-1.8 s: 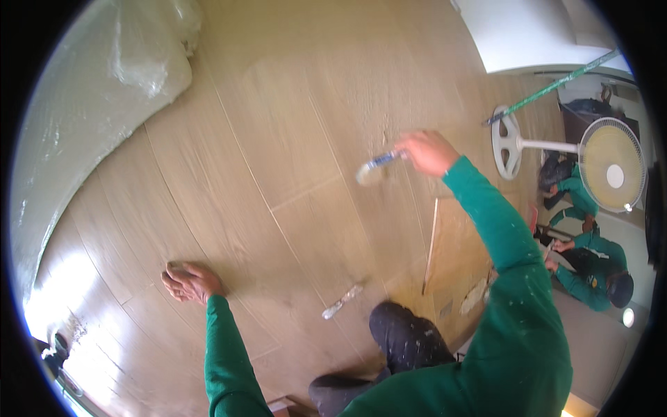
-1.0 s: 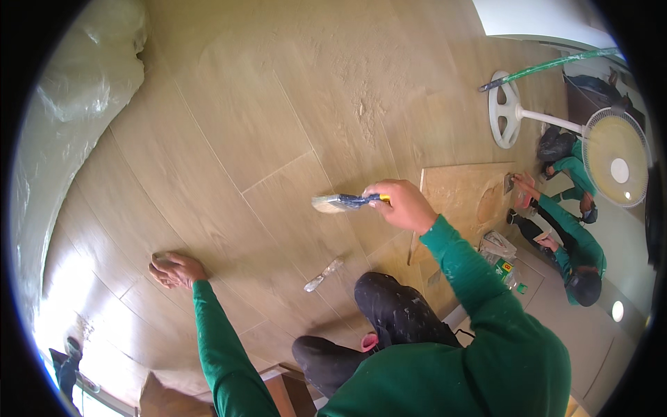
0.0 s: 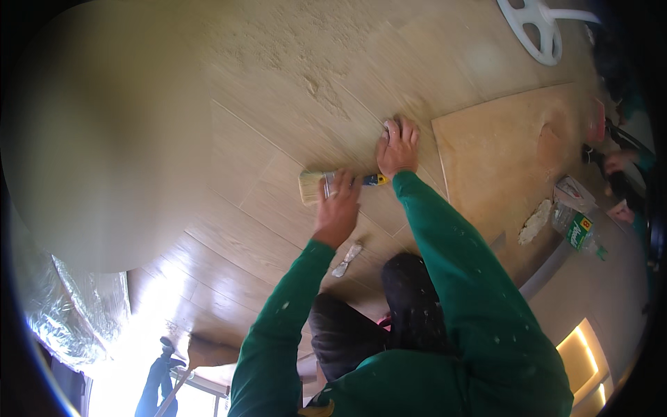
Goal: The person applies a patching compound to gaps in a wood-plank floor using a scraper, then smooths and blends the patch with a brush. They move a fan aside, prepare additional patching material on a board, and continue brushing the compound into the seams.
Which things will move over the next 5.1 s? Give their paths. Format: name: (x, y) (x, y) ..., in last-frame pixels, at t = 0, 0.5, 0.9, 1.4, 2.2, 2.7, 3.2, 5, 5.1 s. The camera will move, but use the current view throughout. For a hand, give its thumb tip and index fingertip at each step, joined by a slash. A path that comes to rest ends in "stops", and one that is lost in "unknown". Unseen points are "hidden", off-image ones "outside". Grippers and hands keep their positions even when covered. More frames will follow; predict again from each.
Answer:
paintbrush with blue and yellow handle: (340, 185) (346, 177) (261, 77) (317, 87) (234, 65) (233, 100) (250, 143) (345, 271) (343, 269)
left hand: (356, 201)/(356, 181) (362, 178)/(356, 162) (269, 76)/(261, 69) (322, 88)/(315, 79) (239, 66)/(232, 61) (236, 99)/(228, 92) (252, 147)/(247, 139) (352, 287)/(347, 280) (350, 285)/(345, 278)
right hand: (384, 135)/(387, 121) (382, 139)/(385, 123) (376, 139)/(380, 123) (382, 140)/(387, 124) (386, 141)/(391, 123) (388, 141)/(392, 126) (389, 141)/(392, 124) (388, 117)/(391, 104) (386, 120)/(386, 101)

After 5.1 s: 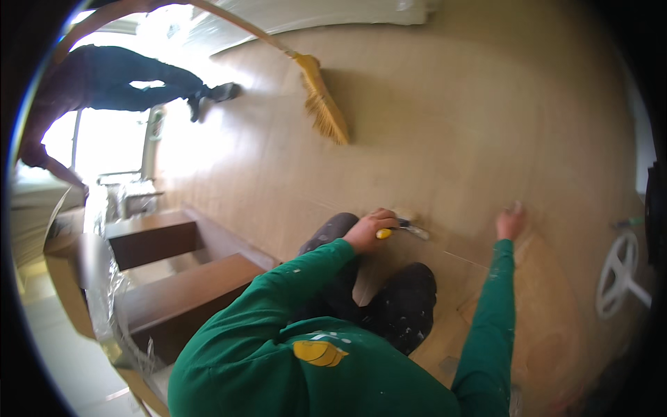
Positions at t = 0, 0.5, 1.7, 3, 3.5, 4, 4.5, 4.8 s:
paintbrush with blue and yellow handle: (397, 225) (360, 232) (356, 30) (349, 233) (380, 302) (299, 244) (278, 212) (274, 224)
left hand: (389, 236)/(398, 227) (357, 245)/(363, 235) (354, 25)/(359, 20) (341, 253)/(352, 244) (377, 326)/(387, 310) (269, 270)/(267, 252) (245, 212)/(245, 214) (253, 186)/(247, 186)
right hand: (509, 208)/(520, 201) (463, 227)/(479, 219) (459, 232)/(476, 223) (456, 231)/(472, 219) (377, 301)/(394, 288) (293, 249)/(295, 235) (281, 220)/(279, 215) (278, 224)/(278, 225)

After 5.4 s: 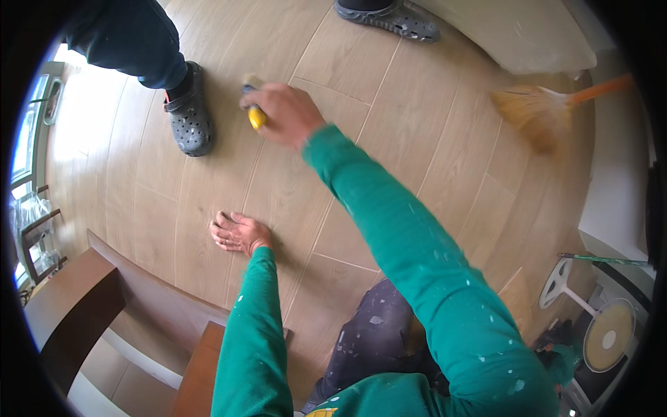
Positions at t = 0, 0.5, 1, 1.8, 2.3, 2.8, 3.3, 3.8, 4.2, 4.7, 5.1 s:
paintbrush with blue and yellow handle: (252, 100) (294, 46) (286, 71) (496, 121) (333, 47) (402, 40) (517, 96) (539, 132) (465, 186) (344, 231) (480, 82)
left hand: (234, 210)/(219, 211) (241, 208)/(224, 209) (252, 200)/(235, 200) (241, 205)/(225, 208) (239, 205)/(223, 208) (220, 212)/(206, 216) (225, 212)/(209, 215) (229, 208)/(213, 212) (215, 207)/(200, 211) (226, 208)/(213, 209) (231, 206)/(216, 207)
right hand: (259, 124)/(253, 105) (296, 62)/(285, 57) (292, 79)/(282, 71) (490, 123)/(489, 114) (326, 50)/(324, 41) (396, 48)/(399, 37) (511, 94)/(514, 89) (529, 132)/(530, 125) (463, 200)/(462, 190) (362, 234)/(350, 229) (456, 82)/(457, 73)

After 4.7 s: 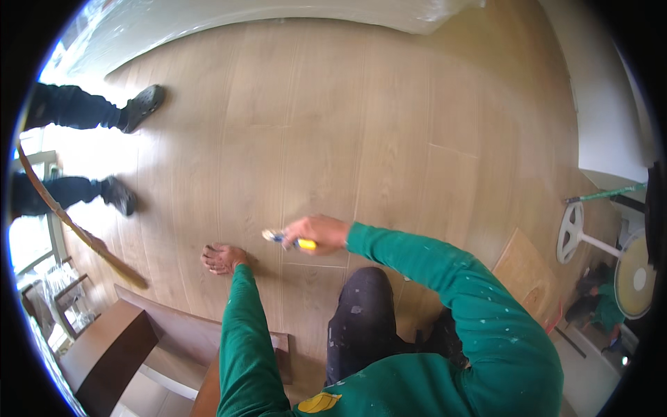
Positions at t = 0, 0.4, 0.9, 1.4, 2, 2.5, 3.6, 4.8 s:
paintbrush with blue and yellow handle: (287, 239) (382, 55) (417, 105) (449, 168) (473, 150) (438, 218) (416, 149) (531, 145)
left hand: (213, 243)/(204, 247) (216, 241)/(206, 245) (208, 243)/(200, 246) (251, 257)/(243, 250) (386, 268)/(378, 264) (392, 266)/(392, 244) (420, 158)/(421, 149) (526, 148)/(529, 145)
right hand: (303, 237)/(290, 235) (358, 67)/(357, 58) (396, 112)/(394, 104) (442, 177)/(441, 169) (462, 157)/(460, 152) (438, 234)/(433, 226) (498, 197)/(505, 193) (495, 209)/(504, 204)

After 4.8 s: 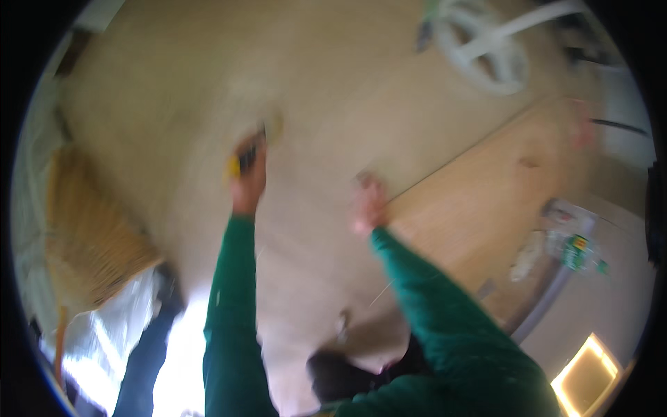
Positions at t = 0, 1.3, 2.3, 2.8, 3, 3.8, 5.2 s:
paintbrush with blue and yellow handle: (254, 148) (357, 188) (298, 300) stops
plywood board with patching compound: (485, 208) (485, 208) (485, 208) (485, 208) (485, 208) (441, 212) (427, 186)
left hand: (252, 174)/(249, 162) (353, 192)/(356, 176) (296, 315)/(300, 300) (313, 403)/(305, 398) (337, 401)/(328, 395) (347, 250)/(331, 254) (335, 266)/(305, 261)
right hand: (340, 208)/(341, 188) (324, 227)/(324, 207) (340, 234)/(333, 223) (461, 290)/(479, 278) (460, 290)/(479, 272) (467, 267)/(472, 257) (444, 220)/(446, 220)

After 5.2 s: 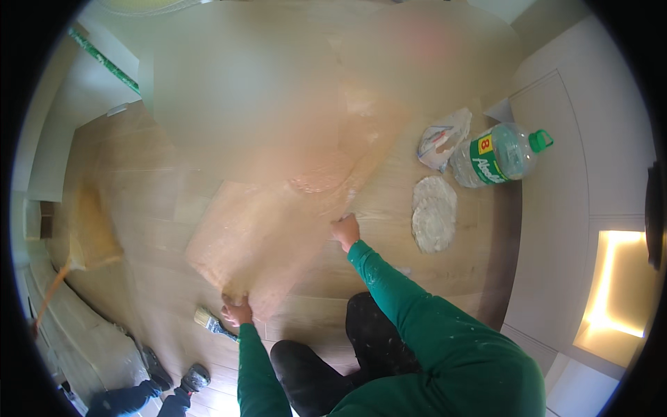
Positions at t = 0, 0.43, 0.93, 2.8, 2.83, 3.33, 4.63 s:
paintbrush with blue and yellow handle: (216, 326) (216, 326) (216, 326) (216, 326) (216, 326) (205, 336) (388, 88)
plywood board with patching compound: (302, 198) (292, 199) (306, 186) (186, 412) stops
left hand: (248, 295)/(223, 295) (286, 302)/(262, 285) (332, 249)/(333, 235) (226, 337)/(211, 326) (223, 332)/(208, 319) (205, 333)/(197, 331) (391, 79)/(390, 82)
right hand: (332, 222)/(340, 222) (391, 164)/(404, 153) (403, 127)/(406, 117) (427, 302)/(428, 293) (429, 306)/(431, 297) (409, 257)/(410, 251) (389, 177)/(387, 163)

